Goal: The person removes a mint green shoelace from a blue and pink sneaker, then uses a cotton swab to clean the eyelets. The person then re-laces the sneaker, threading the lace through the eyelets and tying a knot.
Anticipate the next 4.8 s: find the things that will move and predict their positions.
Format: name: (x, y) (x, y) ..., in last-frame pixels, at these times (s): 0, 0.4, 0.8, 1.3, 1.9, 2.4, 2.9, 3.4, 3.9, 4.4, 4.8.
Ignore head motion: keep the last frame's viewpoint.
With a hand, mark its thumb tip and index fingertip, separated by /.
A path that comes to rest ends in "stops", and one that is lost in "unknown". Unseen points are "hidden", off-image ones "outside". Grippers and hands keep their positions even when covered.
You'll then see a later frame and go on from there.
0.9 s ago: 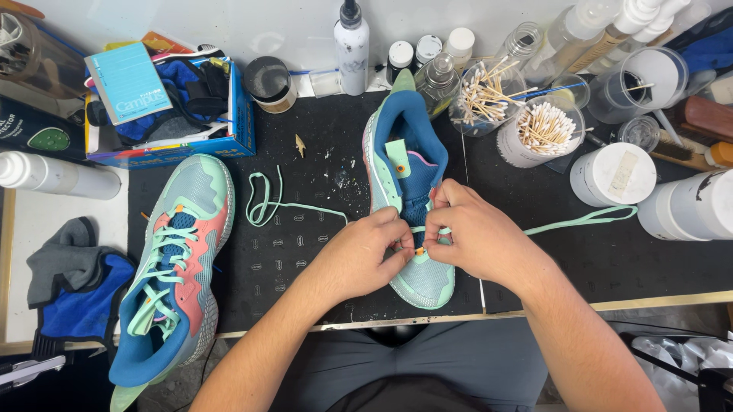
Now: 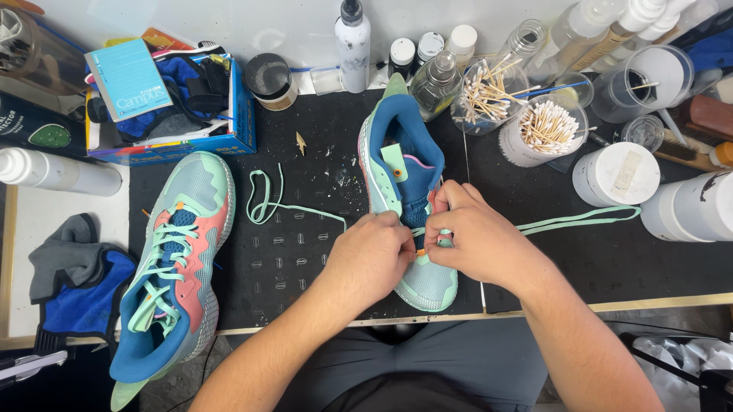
mint green shoelace: (419, 231) (411, 228) (413, 227) (413, 224) (406, 219) (406, 214) (407, 217) (411, 221) (410, 221) (407, 225) (401, 221)
left hand: (410, 256)/(406, 254) (386, 230)/(382, 226) (386, 239)/(387, 222) (386, 226)/(377, 216) (403, 250)/(388, 218) (399, 243)/(388, 226) (381, 215)/(372, 212) (255, 193)/(246, 185) (312, 217)/(306, 192) (386, 228)/(382, 216) (388, 235)/(377, 230)
right hand: (433, 257)/(434, 250) (444, 221)/(438, 217) (450, 213)/(446, 206) (451, 210)/(452, 207) (419, 185)/(429, 181) (437, 183)/(452, 186) (439, 186)/(453, 187) (529, 202)/(535, 198) (435, 227)/(429, 208) (429, 238)/(429, 228) (412, 228)/(412, 216)

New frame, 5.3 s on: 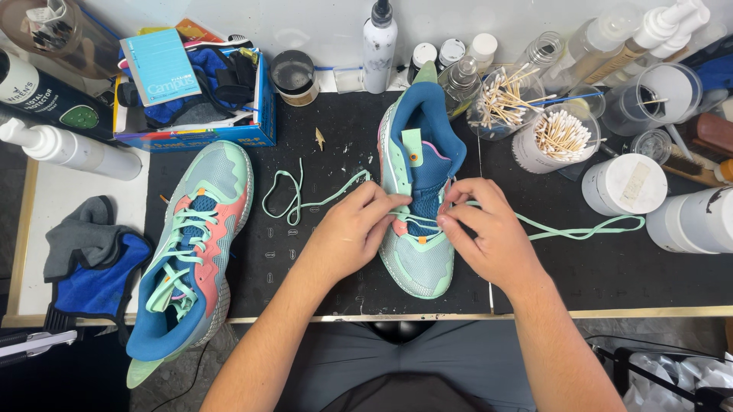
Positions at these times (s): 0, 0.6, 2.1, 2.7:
mint green shoelace: (420, 221) (437, 225) (429, 224) (423, 221)
left hand: (391, 222)/(405, 200) (429, 236)/(425, 228) (427, 228)/(414, 219) (220, 155)/(212, 166)
right hand: (441, 225)/(445, 221) (443, 240)/(446, 227) (436, 230)/(438, 224) (449, 223)/(451, 221)

